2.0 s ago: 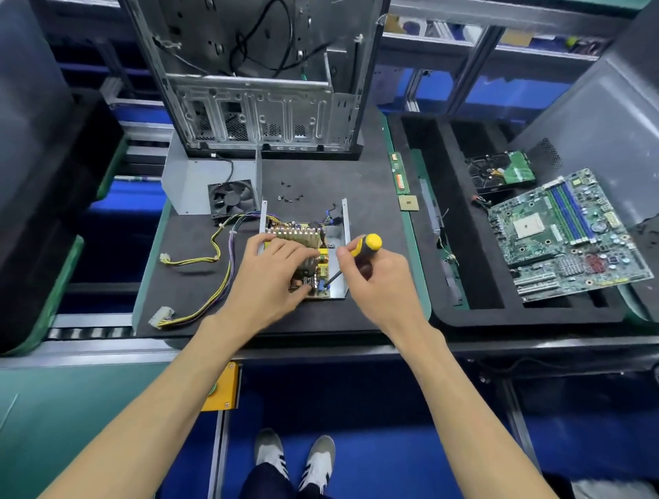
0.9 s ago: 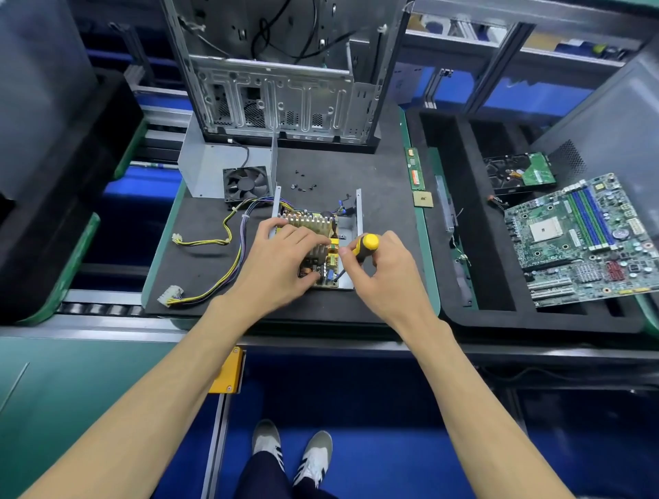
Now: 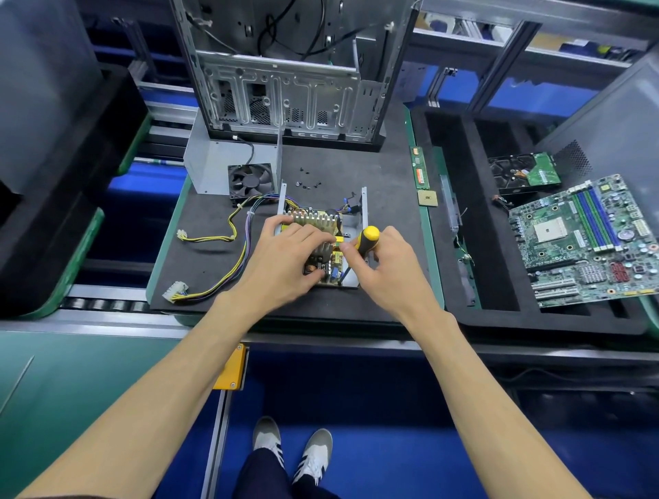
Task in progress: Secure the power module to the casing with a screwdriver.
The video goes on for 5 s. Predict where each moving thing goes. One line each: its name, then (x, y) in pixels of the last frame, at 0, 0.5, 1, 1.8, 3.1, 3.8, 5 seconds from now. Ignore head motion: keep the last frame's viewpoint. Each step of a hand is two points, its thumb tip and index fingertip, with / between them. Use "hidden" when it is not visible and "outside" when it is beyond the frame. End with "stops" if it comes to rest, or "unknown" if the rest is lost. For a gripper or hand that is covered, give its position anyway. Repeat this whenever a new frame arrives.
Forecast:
yellow and black screwdriver: (364, 246) (398, 225) (400, 218) (403, 218) (362, 245) (360, 246) (348, 231)
left hand: (323, 270)/(330, 238) (331, 262)/(333, 237) (340, 252)/(335, 246) (337, 241)/(346, 233) (317, 256)/(333, 237) (325, 233)/(336, 228) (366, 235)/(354, 222)
right hand: (344, 243)/(355, 259) (401, 203)/(382, 229) (405, 195)/(385, 220) (410, 198)/(389, 221) (344, 243)/(355, 257) (339, 246)/(355, 259) (337, 250)/(346, 253)

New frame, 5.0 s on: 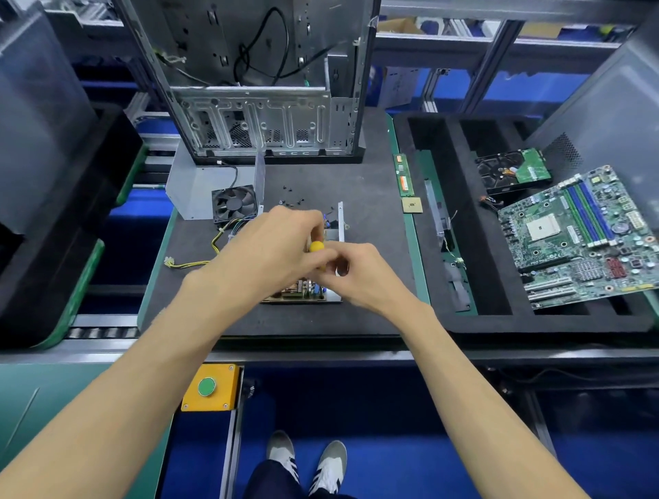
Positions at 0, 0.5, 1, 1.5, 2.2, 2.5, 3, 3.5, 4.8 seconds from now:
yellow and black screwdriver: (316, 251) (328, 254) (326, 256) (319, 257) (317, 260) (337, 203) (359, 171) (357, 166) (351, 166)
left hand: (333, 254)/(321, 241) (342, 263)/(335, 243) (338, 266)/(337, 252) (336, 253)/(303, 256) (344, 265)/(313, 260) (296, 170)/(292, 182) (295, 191)/(295, 190) (304, 192)/(301, 191) (289, 156)/(297, 165)
right hand: (307, 270)/(316, 273) (321, 270)/(335, 279) (320, 272)/(336, 283) (314, 277)/(317, 288) (311, 278)/(313, 285) (329, 184)/(320, 208) (373, 161)/(355, 162) (369, 158)/(354, 155) (370, 151)/(349, 155)

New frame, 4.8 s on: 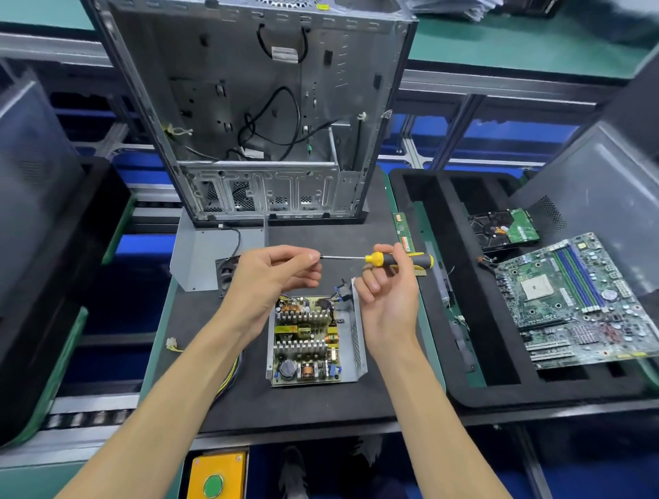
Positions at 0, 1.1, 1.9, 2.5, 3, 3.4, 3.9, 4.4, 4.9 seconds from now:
yellow and black screwdriver: (376, 259) (330, 355) (296, 360) (281, 363) (274, 368) (273, 369) (271, 370) (273, 370) (266, 369)
small black screw: (321, 257) (287, 393) hidden hidden hidden hidden hidden hidden hidden
left hand: (316, 255)/(322, 258) (258, 398)/(259, 388) (274, 392)/(270, 375) (227, 371)/(241, 362) (271, 376)/(290, 359) (275, 380)/(289, 371) (294, 377)/(277, 358) (297, 370)/(269, 366) (289, 343)/(242, 369)
right hand: (392, 243)/(376, 252) (322, 338)/(313, 358) (278, 367)/(282, 369) (259, 376)/(271, 375) (272, 376)/(269, 383) (271, 379)/(279, 386) (272, 382)/(277, 380) (272, 383)/(278, 383) (266, 385)/(267, 388)

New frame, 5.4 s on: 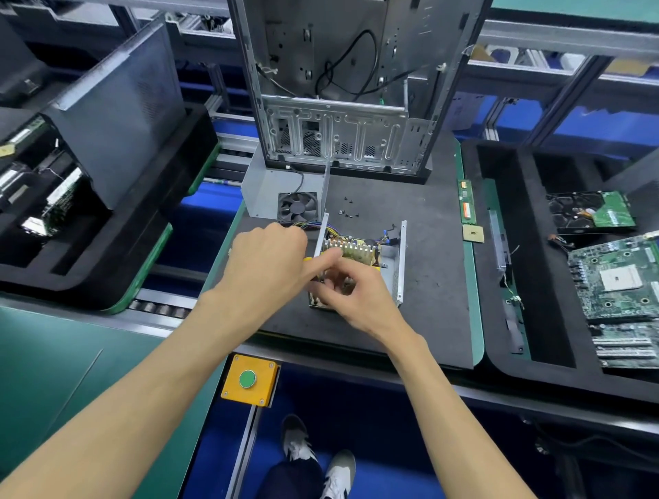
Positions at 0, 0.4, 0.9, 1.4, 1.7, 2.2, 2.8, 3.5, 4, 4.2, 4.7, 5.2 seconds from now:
left hand: (339, 249)/(287, 262) (340, 266)/(306, 265) (347, 242)/(290, 264) (340, 261)/(316, 256) (335, 251)/(291, 267) (335, 256)/(295, 263) (328, 273)/(313, 259) (318, 280)/(327, 271) (338, 277)/(318, 261) (327, 274)/(324, 265) (324, 277)/(326, 267) (324, 278)/(325, 272)
right hand: (309, 281)/(317, 282) (317, 287)/(317, 272) (316, 284)/(313, 269) (329, 275)/(321, 264) (314, 285)/(318, 277) (313, 284)/(313, 274) (314, 283)/(309, 274) (313, 284)/(312, 278) (313, 285)/(313, 276) (313, 286)/(314, 273) (312, 289)/(321, 282) (311, 291)/(315, 282)

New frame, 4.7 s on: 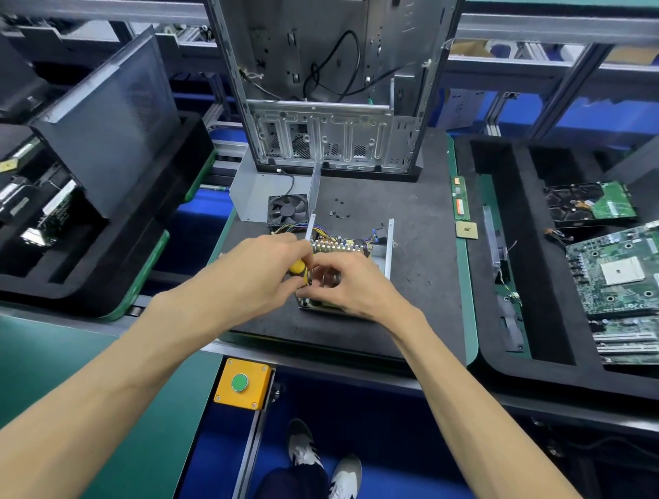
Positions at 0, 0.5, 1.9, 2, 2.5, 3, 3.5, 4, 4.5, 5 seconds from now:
yellow and black screwdriver: (299, 269) (298, 271) (377, 220) (400, 211) (402, 195) (407, 189) (417, 177) (409, 170) (402, 174) (404, 175)
small black screw: hidden hidden hidden hidden hidden hidden (367, 174) (359, 155) (355, 160) (366, 154)
left hand: (305, 277)/(307, 267) (306, 279)/(306, 273) (317, 188)/(324, 188) (321, 190)/(329, 189) (344, 208)/(347, 205) (367, 188)/(364, 184) (355, 154)/(363, 159) (355, 152)/(359, 154) (352, 161)/(358, 148) (365, 153)/(369, 142)
right hand: (296, 290)/(304, 282) (295, 292)/(299, 283) (378, 218)/(377, 214) (403, 203)/(402, 205) (410, 186)/(403, 189) (413, 181)/(409, 182) (420, 170)/(417, 173) (411, 165)/(410, 165) (405, 168)/(397, 176) (406, 170)/(399, 174)

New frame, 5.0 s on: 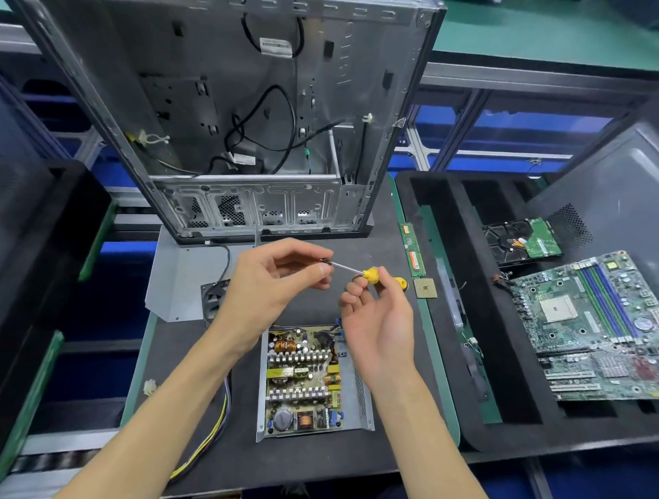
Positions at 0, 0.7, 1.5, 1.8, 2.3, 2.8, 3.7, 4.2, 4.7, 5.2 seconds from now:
yellow and black screwdriver: (371, 275) (355, 268) (340, 286) (340, 290) (342, 298) (339, 294) (338, 291) (344, 294) (350, 295) (352, 302)
left hand: (326, 268)/(330, 255) (286, 311)/(306, 308) (290, 317)/(308, 317) (291, 316)/(308, 318) (328, 291)/(324, 281) (334, 299)/(360, 293) (339, 300)/(351, 290) (360, 302)/(346, 280) (357, 301)/(352, 291) (359, 305)/(361, 298)
right hand: (371, 266)/(365, 276) (340, 276)/(341, 283) (327, 294)/(330, 298) (328, 297)/(329, 300) (320, 303)/(344, 304) (340, 313)/(337, 302) (333, 314)/(343, 309) (334, 316)/(349, 313) (337, 316)/(349, 311) (340, 318)/(345, 312)

